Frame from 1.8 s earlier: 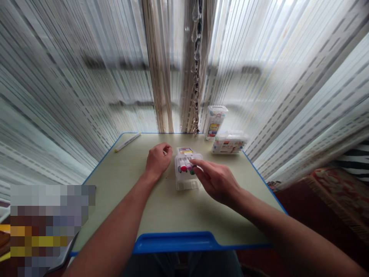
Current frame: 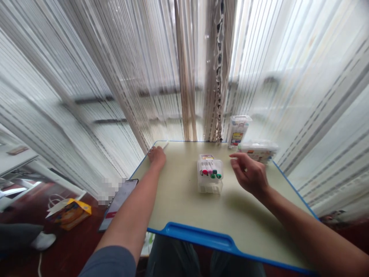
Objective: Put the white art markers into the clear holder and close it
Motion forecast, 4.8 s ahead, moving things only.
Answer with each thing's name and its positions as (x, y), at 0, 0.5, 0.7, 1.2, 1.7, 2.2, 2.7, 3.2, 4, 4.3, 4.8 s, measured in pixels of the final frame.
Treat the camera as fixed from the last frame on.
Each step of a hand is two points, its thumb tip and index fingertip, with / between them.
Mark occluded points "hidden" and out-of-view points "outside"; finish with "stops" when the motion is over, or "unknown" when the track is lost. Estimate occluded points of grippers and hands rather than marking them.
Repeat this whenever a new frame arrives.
white marker with yellow ends: hidden (177, 131) (185, 123) (212, 152) (223, 150) (229, 169) (227, 152) (219, 152) (220, 152) (223, 151) (224, 154)
right hand: (233, 161)/(230, 159) (235, 159)/(231, 160) (236, 160)/(230, 161) (232, 169)/(226, 161) (240, 157)/(234, 157) (224, 184)/(221, 178) (239, 158)/(235, 156) (241, 156)/(236, 157) (237, 156)/(235, 159) (242, 154)/(233, 156) (233, 163)/(234, 161)

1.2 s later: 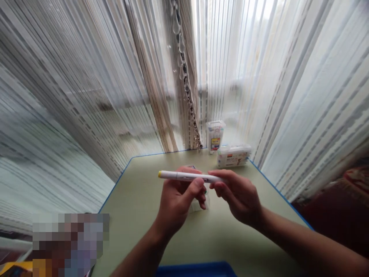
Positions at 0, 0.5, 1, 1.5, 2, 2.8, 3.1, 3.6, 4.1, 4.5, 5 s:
white marker with yellow ends: (190, 177) (202, 173) (212, 196) (207, 175) (198, 176) (199, 175) (203, 173) (204, 176) (205, 178) (204, 174) (207, 178)
left hand: (203, 180)/(201, 177) (183, 174)/(183, 172) (205, 191)/(204, 178) (192, 178)/(197, 177) (178, 174)/(186, 172) (189, 174)/(188, 173) (176, 171)/(185, 171) (194, 181)/(189, 176) (190, 174)/(190, 177) (193, 179)/(190, 172) (195, 179)/(193, 179)
right hand: (216, 186)/(209, 177) (222, 171)/(216, 171) (210, 210)/(206, 201) (221, 173)/(217, 170) (223, 169)/(218, 171) (219, 170)/(217, 173) (223, 167)/(215, 169) (216, 179)/(217, 174) (220, 170)/(220, 175) (219, 176)/(218, 169) (222, 172)/(223, 174)

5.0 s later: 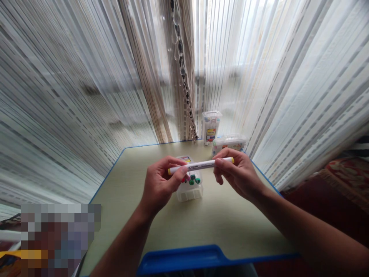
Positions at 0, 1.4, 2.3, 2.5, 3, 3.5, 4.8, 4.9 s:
left hand: (189, 167)/(187, 168) (188, 167)/(185, 167) (185, 165)/(184, 164) (183, 163)/(184, 160) (185, 164)/(186, 166) stops
right hand: (216, 160)/(218, 163) (212, 164)/(212, 161) (210, 168)/(207, 160) (211, 164)/(207, 159) (213, 160)/(209, 163) (210, 167)/(208, 163) (213, 170)/(209, 161) (214, 170)/(209, 162)

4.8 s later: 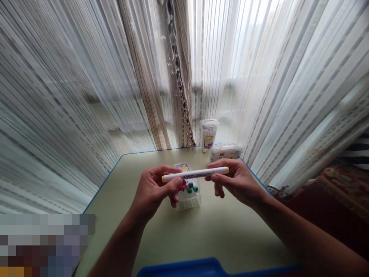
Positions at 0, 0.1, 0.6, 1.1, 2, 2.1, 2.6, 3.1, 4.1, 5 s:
white marker with yellow ends: (195, 174) (196, 174) (196, 171) (197, 169) (195, 163) (195, 165) (196, 169) (197, 166) (198, 171) (199, 170)
left hand: (185, 180)/(182, 175) (184, 181)/(183, 174) (177, 169)/(185, 171) (179, 174)/(184, 169) (169, 165)/(177, 161) (173, 168)/(177, 163) (185, 174)/(181, 168) (177, 169)/(181, 164) (186, 177)/(183, 172) (182, 173)/(185, 171)
right hand: (211, 178)/(207, 169) (212, 179)/(208, 170) (215, 164)/(208, 168) (213, 171)/(208, 165) (222, 162)/(211, 160) (221, 161)/(210, 160) (211, 173)/(209, 168) (219, 162)/(211, 161) (213, 173)/(212, 167) (215, 170)/(211, 166)

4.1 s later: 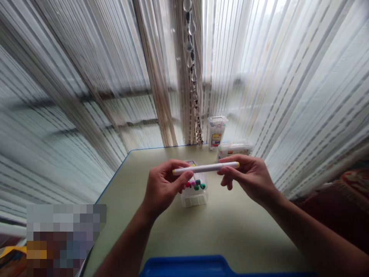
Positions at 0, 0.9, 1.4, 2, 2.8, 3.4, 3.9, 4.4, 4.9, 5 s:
left hand: (194, 173)/(190, 168) (190, 169)/(193, 167) (191, 169)/(192, 168) (191, 170)/(193, 167) (195, 175)/(193, 168) (186, 168)/(193, 167) (181, 166)/(190, 164) (177, 165)/(188, 163) (191, 169)/(191, 164) (194, 172)/(192, 166)
right hand: (222, 170)/(220, 164) (224, 167)/(219, 163) (225, 165)/(220, 165) (226, 163)/(219, 163) (222, 174)/(218, 165) (226, 164)/(221, 164) (231, 160)/(222, 159) (233, 161)/(224, 160) (228, 164)/(221, 160) (225, 166)/(220, 161)

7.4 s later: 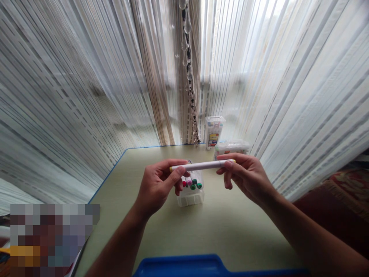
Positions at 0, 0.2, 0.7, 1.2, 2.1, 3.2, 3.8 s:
right hand: (224, 163)/(218, 159) (221, 168)/(217, 162) (222, 165)/(216, 160) (220, 167)/(217, 167) (221, 166)/(215, 161) (225, 163)/(215, 162) (218, 172)/(214, 168)

